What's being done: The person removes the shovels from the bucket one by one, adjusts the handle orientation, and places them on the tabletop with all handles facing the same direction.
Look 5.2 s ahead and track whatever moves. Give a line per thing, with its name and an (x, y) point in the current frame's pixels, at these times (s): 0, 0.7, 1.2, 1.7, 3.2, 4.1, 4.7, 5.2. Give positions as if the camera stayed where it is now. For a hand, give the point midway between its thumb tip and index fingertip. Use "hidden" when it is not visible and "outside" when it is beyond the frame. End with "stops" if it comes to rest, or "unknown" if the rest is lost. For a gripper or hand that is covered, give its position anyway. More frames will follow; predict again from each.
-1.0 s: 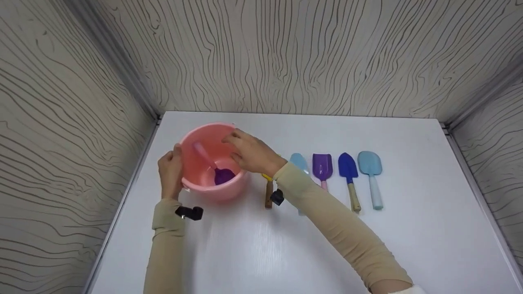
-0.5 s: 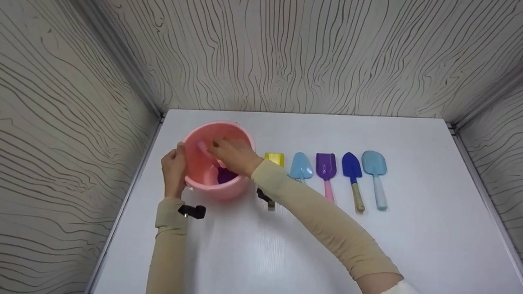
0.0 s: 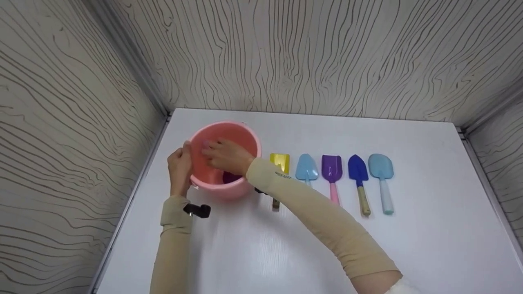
purple shovel with pink handle: (228, 175) (230, 174) (233, 172) (235, 171) (234, 147) (265, 123) (292, 130) (316, 136)
right hand: (224, 167) (233, 166) (245, 163) (245, 161) (249, 143) (281, 132) (309, 143) (332, 151)

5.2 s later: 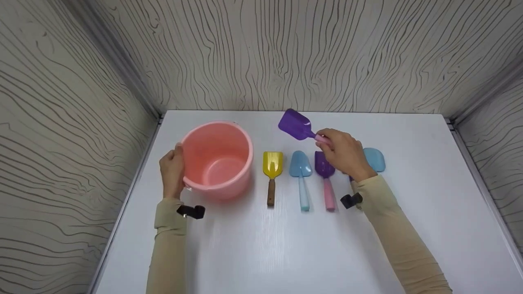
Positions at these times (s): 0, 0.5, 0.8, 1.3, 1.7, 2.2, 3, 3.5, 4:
purple shovel with pink handle: (307, 132) (334, 141) (347, 145) (372, 155) (385, 159) (395, 165) (403, 170) (402, 171) hidden
right hand: (324, 147) (349, 157) (363, 162) (386, 172) (397, 177) (406, 182) (412, 184) (411, 184) unknown

